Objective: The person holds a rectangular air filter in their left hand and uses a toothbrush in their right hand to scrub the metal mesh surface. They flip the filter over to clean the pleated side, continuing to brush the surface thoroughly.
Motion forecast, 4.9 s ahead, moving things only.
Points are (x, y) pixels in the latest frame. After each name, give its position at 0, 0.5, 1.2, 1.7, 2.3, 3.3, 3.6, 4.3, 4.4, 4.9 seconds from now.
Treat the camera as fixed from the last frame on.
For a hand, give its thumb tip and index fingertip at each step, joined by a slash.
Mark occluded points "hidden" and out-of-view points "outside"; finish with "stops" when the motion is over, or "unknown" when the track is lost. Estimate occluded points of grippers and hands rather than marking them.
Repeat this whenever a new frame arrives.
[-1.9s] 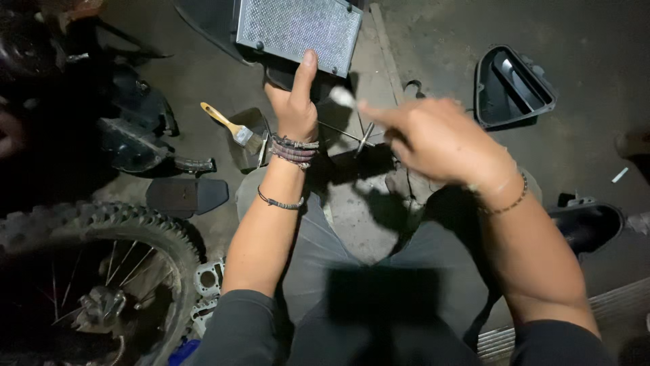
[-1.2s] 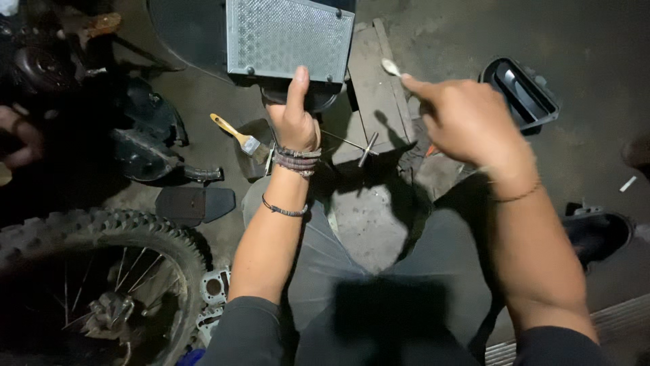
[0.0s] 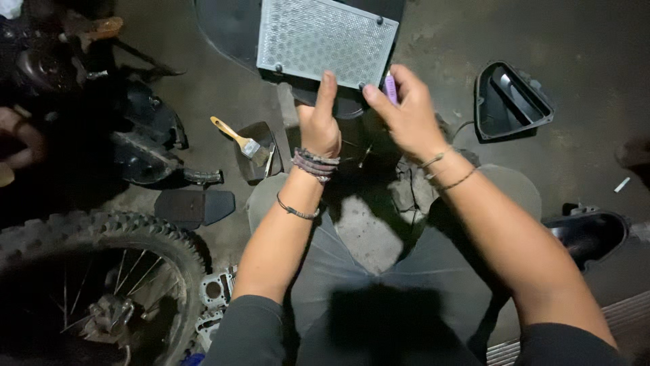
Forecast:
air filter with metal mesh and black plastic frame: (317, 41) (384, 86) (349, 60) (341, 59) (331, 55) (318, 54) (321, 53) (291, 47) (294, 50) (299, 54)
white and purple toothbrush: (391, 87) (459, 42) (423, 70) (393, 66) (402, 52) (375, 108) (373, 113) (365, 120) (367, 115) (359, 85)
left hand: (330, 77)/(323, 56) (332, 108)/(358, 89) (347, 98)/(337, 79) (339, 93)/(329, 83) (329, 82)/(315, 74) (328, 79)/(315, 69) (329, 80)/(319, 75) (316, 73)/(288, 67) (321, 71)/(302, 79) (317, 75)/(280, 102)
right hand: (366, 88)/(371, 84) (439, 65)/(432, 42) (432, 92)/(428, 63) (437, 96)/(398, 62) (443, 97)/(409, 48) (410, 128)/(367, 100) (404, 130)/(373, 113) (376, 140)/(361, 105) (375, 137)/(363, 110) (380, 117)/(359, 84)

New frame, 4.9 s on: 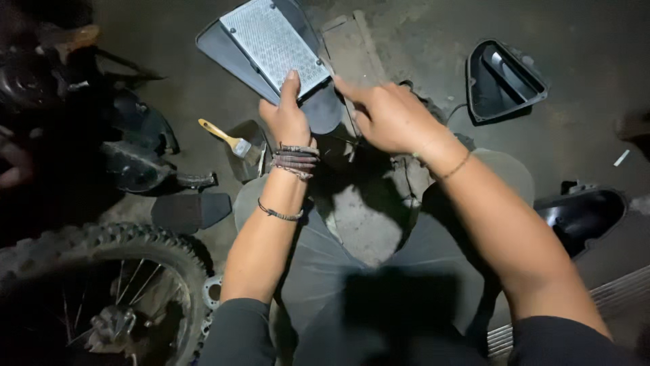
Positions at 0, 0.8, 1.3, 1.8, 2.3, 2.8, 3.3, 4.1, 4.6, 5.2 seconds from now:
air filter with metal mesh and black plastic frame: (272, 53) (253, 50) (241, 52) (264, 51) (254, 43) (264, 48) (249, 49) (277, 49) (217, 45) (241, 47)
white and purple toothbrush: (335, 81) (337, 116) (330, 108) (332, 72) (332, 79) (326, 66) (329, 82) (341, 69) (314, 119) (319, 66)
left hand: (292, 74)/(260, 103) (278, 70)/(247, 102) (265, 70)/(240, 105) (284, 79)/(260, 105) (274, 74)/(251, 103) (289, 73)/(264, 96) (272, 70)/(257, 92) (286, 68)/(265, 67) (242, 71)/(241, 78) (264, 73)/(267, 83)
right hand: (359, 114)/(335, 80) (359, 149)/(338, 117) (350, 143)/(320, 94) (345, 96)/(329, 54) (358, 111)/(334, 72) (356, 120)/(332, 76) (353, 127)/(333, 83) (347, 98)/(336, 52) (343, 152)/(314, 117) (338, 119)/(324, 73)

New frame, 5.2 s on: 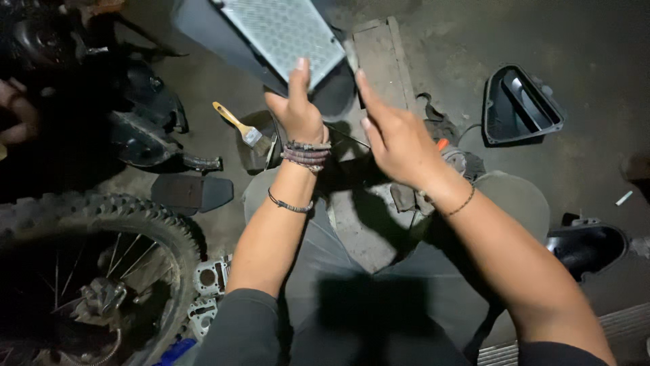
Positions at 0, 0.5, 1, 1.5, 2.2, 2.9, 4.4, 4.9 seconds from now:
air filter with metal mesh and black plastic frame: (278, 37) (241, 33) (247, 30) (315, 51) (293, 47) (318, 44) (292, 43) (299, 40)
white and purple toothbrush: (355, 67) (343, 134) (411, 73) (450, 58) (426, 63) (425, 59) (423, 74) (406, 88)
left hand: (298, 67)/(297, 77) (260, 58)/(262, 67) (270, 60)/(278, 55) (321, 127)/(313, 89) (301, 108)/(315, 86) (320, 97)/(338, 80) (320, 95)/(330, 75) (308, 83)/(310, 69)
right hand: (365, 122)/(360, 74) (358, 154)/(333, 121) (408, 83)/(390, 76) (422, 70)/(425, 63) (430, 70)/(453, 98) (425, 73)/(435, 93) (429, 83)/(438, 100) (406, 92)/(438, 113)

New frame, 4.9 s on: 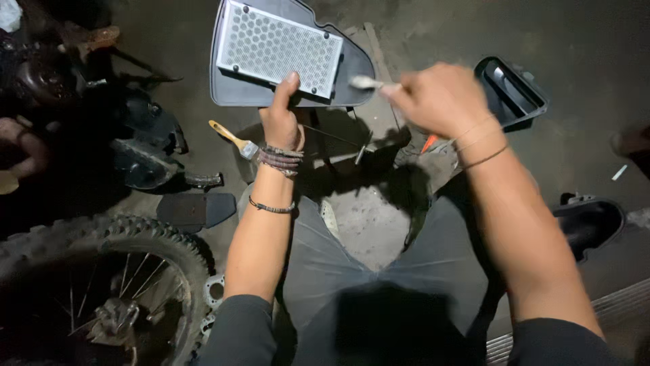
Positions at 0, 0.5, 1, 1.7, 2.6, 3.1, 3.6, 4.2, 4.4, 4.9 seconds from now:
air filter with metal mesh and black plastic frame: (281, 53) (279, 53) (278, 70) (374, 152) (344, 119) (350, 134) (361, 99) (280, 47) (245, 47) (301, 42)
white and purple toothbrush: (384, 86) (390, 95) (390, 56) (410, 64) (388, 84) (402, 68) (440, 49) (398, 49) (426, 55) (410, 76)
left hand: (294, 92)/(294, 79) (296, 103)/(293, 86) (305, 127)/(311, 100) (356, 121)/(363, 85) (333, 91)/(301, 45) (359, 123)/(362, 67) (339, 90)/(287, 33) (262, 64)/(277, 51) (235, 67)/(252, 51) (296, 66)/(311, 63)
right hand: (383, 90)/(418, 106) (386, 98)/(410, 118) (380, 74)/(371, 90) (392, 77)/(414, 89) (397, 94)/(387, 62) (384, 89)/(385, 69) (418, 57)/(436, 75) (395, 65)/(392, 57) (427, 61)/(428, 52) (413, 83)/(406, 72)

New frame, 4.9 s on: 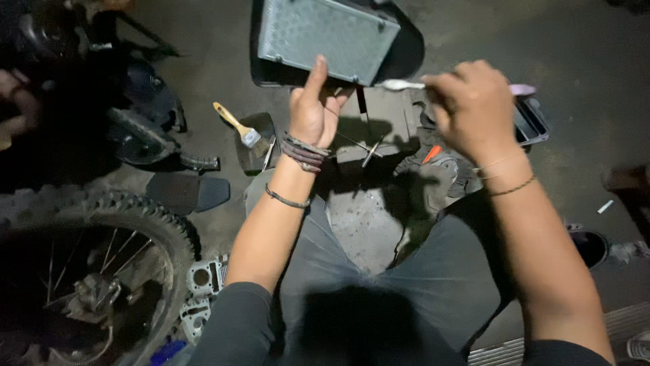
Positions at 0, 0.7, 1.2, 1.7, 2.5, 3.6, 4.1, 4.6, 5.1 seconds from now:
air filter with metal mesh and black plastic frame: (329, 39) (308, 39) (314, 42) (327, 46) (316, 55) (330, 65) (349, 72) (347, 71) (353, 73)
white and purple toothbrush: (432, 87) (434, 80) (422, 90) (431, 95) (471, 78) (411, 83) (396, 84) (400, 69) (412, 66)
left hand: (321, 62)/(334, 60) (303, 63)/(319, 64) (301, 66)/(318, 50) (314, 69)/(336, 67) (299, 73)/(321, 52) (335, 105)/(321, 102) (358, 114)/(353, 119) (358, 116)/(348, 106) (360, 118)/(351, 113)
right hand: (434, 96)/(428, 84) (430, 78)/(429, 75) (419, 87)/(418, 85) (443, 92)/(442, 109) (456, 85)/(438, 71) (412, 102)/(413, 62) (396, 120)/(396, 87) (404, 112)/(400, 72) (412, 106)/(413, 69)

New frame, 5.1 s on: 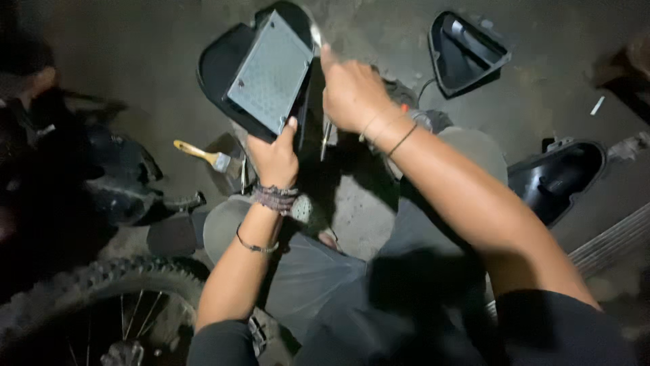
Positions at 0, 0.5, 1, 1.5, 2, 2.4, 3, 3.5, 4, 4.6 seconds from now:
air filter with metal mesh and black plastic frame: (264, 73) (267, 73) (272, 72) (281, 70) (293, 71) (289, 63) (281, 65) (266, 59) (279, 67) (287, 68)
white and purple toothbrush: (320, 45) (322, 48) (316, 67) (322, 47) (328, 50) (323, 60) (335, 11) (328, 17) (323, 46) (327, 52)
left hand: (289, 117)/(281, 114) (289, 119)/(278, 124) (292, 124)/(286, 114) (301, 110)/(294, 99) (308, 114)/(303, 110) (305, 111)/(302, 107) (301, 116)/(294, 109) (292, 112)/(283, 123) (299, 124)/(291, 126) (298, 126)/(294, 131)
right hand: (336, 87)/(325, 46) (347, 96)/(328, 49) (332, 115)/(325, 80) (335, 102)/(331, 61) (339, 90)/(337, 53) (339, 106)/(332, 69) (348, 69)/(344, 17) (354, 70)/(332, 19) (351, 85)/(338, 45) (348, 102)/(335, 73)

